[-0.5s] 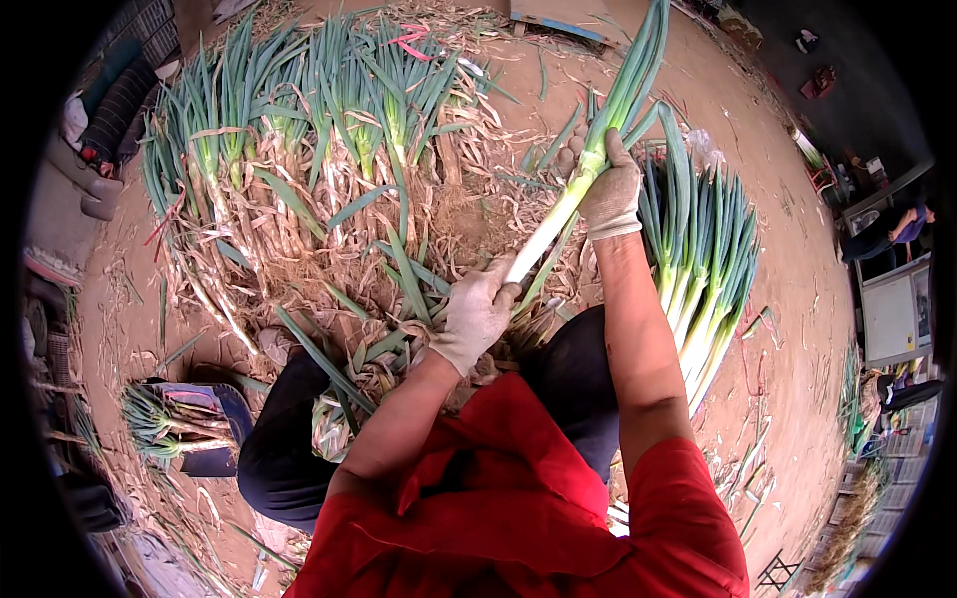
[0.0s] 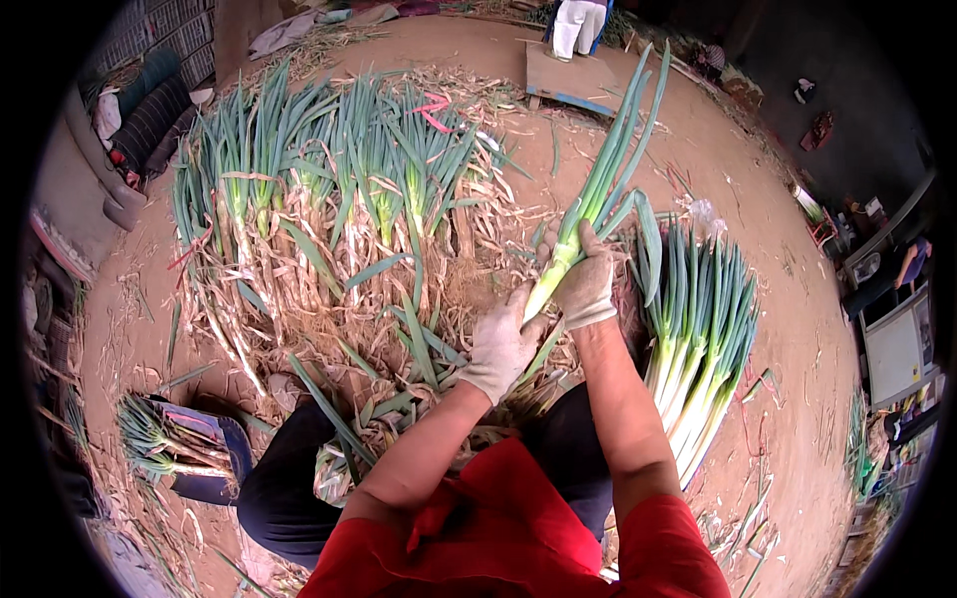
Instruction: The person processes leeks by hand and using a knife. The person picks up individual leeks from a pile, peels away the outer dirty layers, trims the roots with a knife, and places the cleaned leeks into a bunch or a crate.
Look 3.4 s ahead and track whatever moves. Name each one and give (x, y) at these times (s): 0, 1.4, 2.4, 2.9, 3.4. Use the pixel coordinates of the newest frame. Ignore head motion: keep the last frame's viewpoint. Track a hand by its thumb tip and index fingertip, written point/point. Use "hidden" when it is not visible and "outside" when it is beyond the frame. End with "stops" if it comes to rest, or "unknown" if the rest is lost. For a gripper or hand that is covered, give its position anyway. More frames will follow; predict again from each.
peeled leek with white stalk and green leaves: (564, 259) (593, 266) (586, 265) (578, 254) (563, 252)
left hand: (543, 317)/(528, 283) (425, 456)/(426, 448) (465, 378)/(481, 388) (478, 392)/(477, 379) (515, 322)/(514, 304)
right hand: (589, 220)/(566, 217) (626, 221)/(609, 220) (625, 219)/(601, 223) (606, 216)/(583, 215) (587, 214)/(569, 214)

